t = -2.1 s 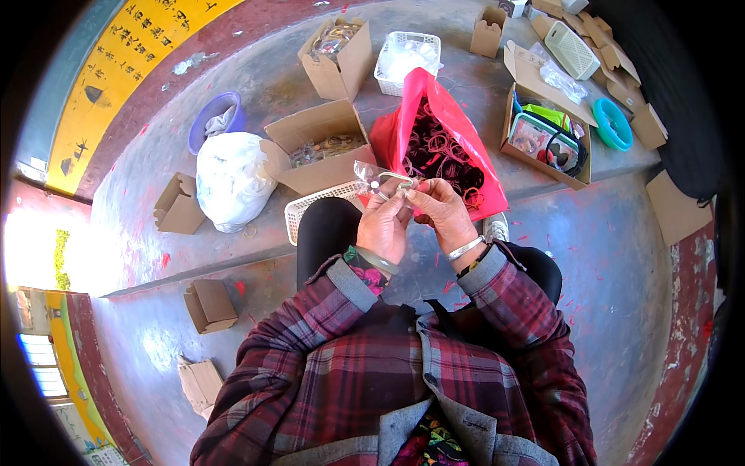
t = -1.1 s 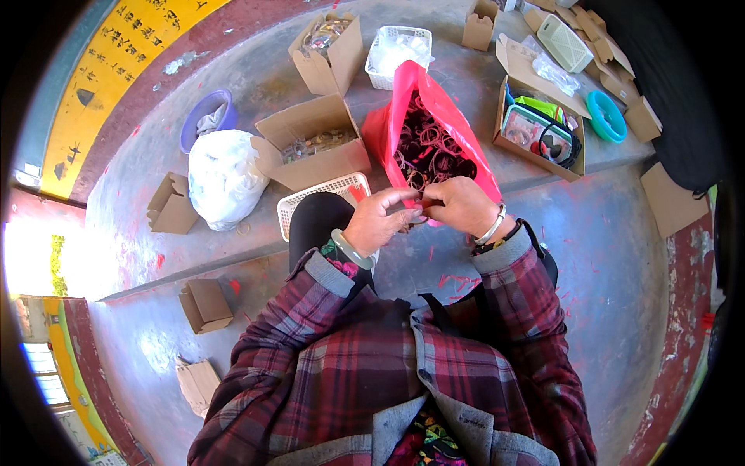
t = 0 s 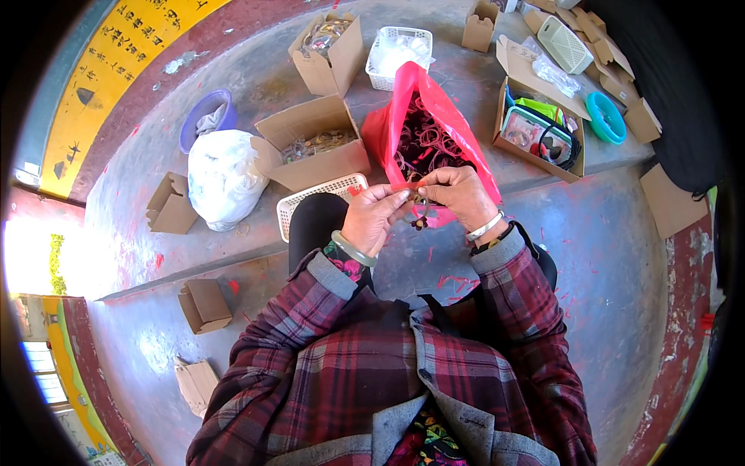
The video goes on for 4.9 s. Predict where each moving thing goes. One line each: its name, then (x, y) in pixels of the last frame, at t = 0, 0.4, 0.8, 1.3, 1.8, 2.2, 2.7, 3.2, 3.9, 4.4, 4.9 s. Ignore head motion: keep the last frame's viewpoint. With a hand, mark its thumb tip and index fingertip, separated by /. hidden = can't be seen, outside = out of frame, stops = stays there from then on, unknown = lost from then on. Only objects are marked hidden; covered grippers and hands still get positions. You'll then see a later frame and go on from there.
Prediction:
small clear plastic packet with a beaded cord bracelet: (420, 209) (419, 208) (418, 210) (413, 212) (411, 223) stops
left hand: (400, 192)/(409, 187) (398, 193)/(405, 188) (394, 192)/(404, 188) (394, 194)/(405, 190) (401, 197)/(414, 195) (401, 198)/(413, 197) (400, 203)/(412, 199) (399, 209)/(406, 206) (400, 210)/(407, 205) (403, 208)/(408, 198) (403, 204)/(410, 199)
right hand: (422, 190)/(417, 188) (419, 185)/(416, 187) (423, 181)/(416, 187) (424, 181)/(424, 175) (416, 199)/(411, 190) (416, 200)/(411, 190) (413, 203)/(413, 194) (411, 211)/(414, 205) (411, 212)/(414, 208) (414, 204)/(420, 203) (422, 199)/(426, 197)

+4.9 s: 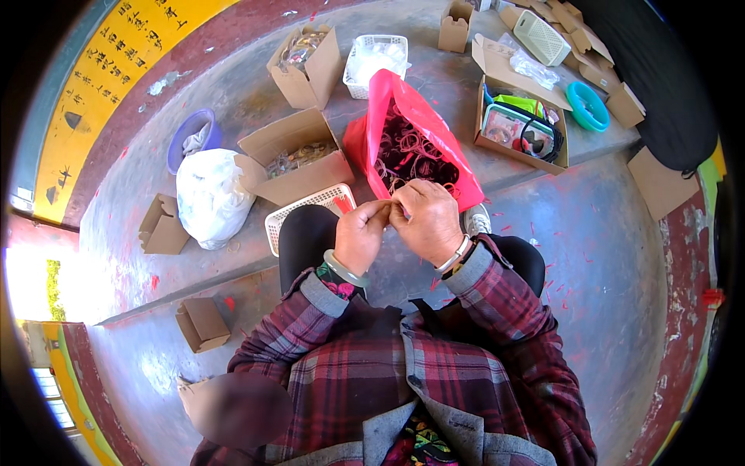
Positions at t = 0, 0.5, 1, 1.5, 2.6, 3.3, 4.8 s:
small clear plastic packet with a beaded cord bracelet: (390, 230) (393, 230) (401, 237) (405, 241) (417, 249) (415, 248) (423, 250)
left hand: (384, 210)/(391, 205) (381, 212)/(393, 209) (384, 217)/(395, 216) (389, 222)/(400, 220) (401, 227)/(414, 227) (405, 230)/(418, 226) (412, 236)/(422, 231)
right hand: (401, 204)/(405, 202) (487, 192)/(484, 189) (564, 275)/(567, 273) (551, 294)/(549, 294) (550, 235)/(543, 231) (432, 243)/(435, 227) (433, 242)/(431, 231)

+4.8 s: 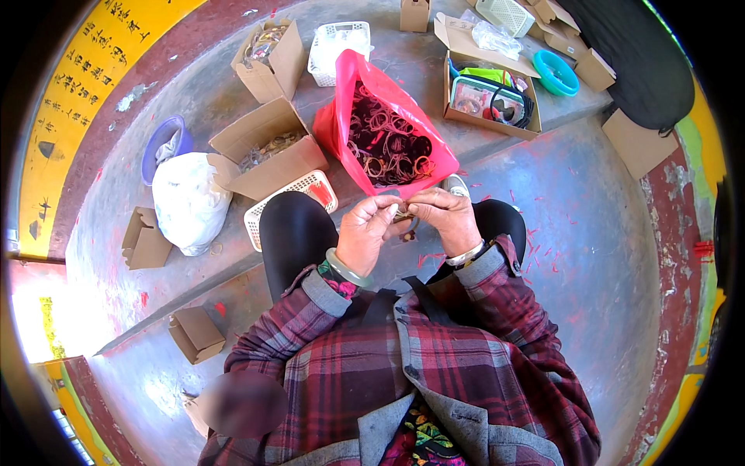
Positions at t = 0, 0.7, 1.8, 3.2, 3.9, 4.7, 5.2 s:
small clear plastic packet with a beaded cord bracelet: (404, 221) (405, 226) (407, 231) (409, 225) (385, 211) (410, 229) (408, 231)
left hand: (392, 208)/(401, 202) (393, 211)/(399, 208) (387, 210)/(400, 205) (399, 210)/(406, 209) (365, 197)/(376, 198) (404, 217)/(406, 216) (393, 216)/(397, 215)
right hand: (413, 212)/(410, 202) (414, 212)/(410, 207) (417, 218)/(407, 215) (415, 210)/(412, 205) (460, 178)/(451, 182) (417, 215)/(416, 214) (418, 215)/(418, 214)

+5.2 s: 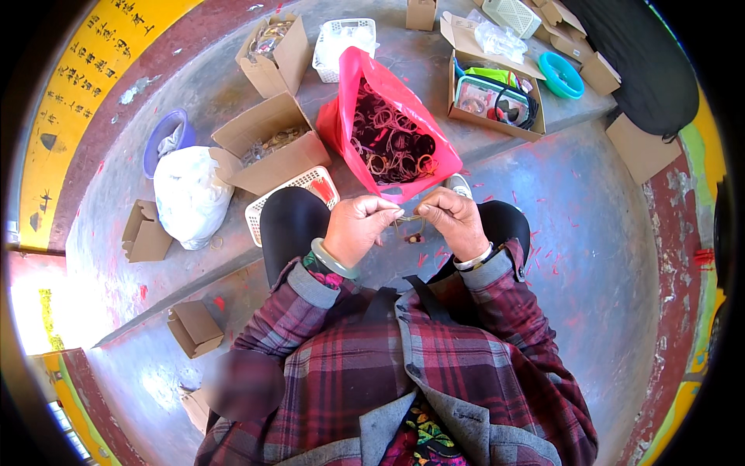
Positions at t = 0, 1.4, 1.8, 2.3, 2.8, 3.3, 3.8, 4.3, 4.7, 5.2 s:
small clear plastic packet with a beaded cord bracelet: (410, 228) (408, 241) (408, 234) (409, 236) (409, 218) (290, 148) (253, 137) hidden hidden hidden
left hand: (395, 213)/(399, 213) (403, 221)/(402, 222) (403, 218)/(407, 221) (400, 216)/(406, 220) (397, 216)/(404, 214) (280, 158)/(288, 149) (241, 142)/(242, 136) (231, 161)/(231, 159) (280, 215)/(278, 218) (308, 212)/(296, 199)
right hand: (420, 213)/(421, 212) (415, 225)/(420, 225) (418, 217)/(423, 217) (421, 217)/(428, 218) (427, 208)/(427, 209) (440, 190)/(429, 197) (427, 192)/(419, 204) (425, 195)/(419, 209) (425, 201)/(420, 211) (420, 205)/(417, 214)

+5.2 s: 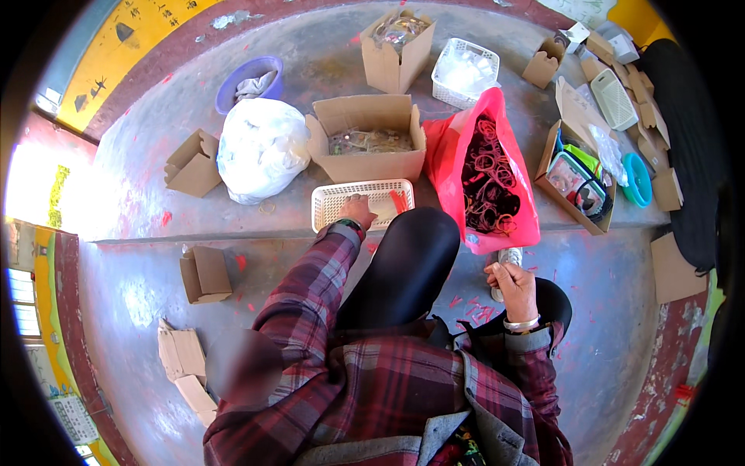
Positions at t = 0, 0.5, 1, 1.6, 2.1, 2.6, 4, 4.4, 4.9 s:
small empty clear plastic bag: hidden hidden hidden hidden hidden hidden (380, 214) (386, 196) (492, 207)
left hand: (373, 216)/(366, 199) (380, 221)/(370, 202) (373, 215)/(373, 206) (379, 210)/(373, 206) (377, 205)/(374, 206) (381, 207)/(378, 206) (376, 200)/(375, 202) (374, 180)/(376, 183) (482, 204)/(481, 207)
right hand: (497, 266)/(489, 272) (494, 268)/(486, 275) (494, 269)/(487, 277) (491, 271)/(484, 278) (491, 271)/(484, 279) (489, 273)/(483, 278) (487, 273)/(482, 282) (486, 273)/(480, 282) (502, 215)/(493, 212)

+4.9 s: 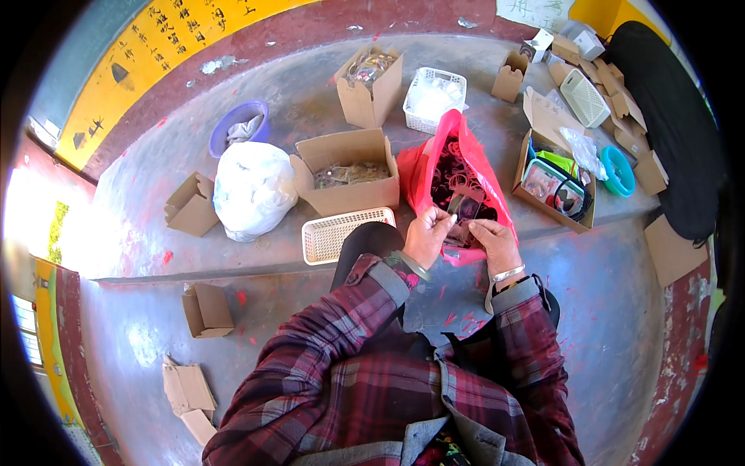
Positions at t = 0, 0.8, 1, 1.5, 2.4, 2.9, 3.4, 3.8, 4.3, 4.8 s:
left hand: (453, 217)/(453, 220) (457, 225)/(460, 229) (458, 226)/(461, 229) (459, 229)/(460, 230) (447, 221)/(455, 224) (454, 235)/(456, 232) (452, 234)/(451, 234) stops
right hand: (473, 223)/(464, 223) (465, 235)/(462, 235) (469, 234)/(466, 235) (473, 236)/(471, 236) (461, 243)/(461, 238) (460, 243)/(460, 245) (462, 238)/(461, 239) stops

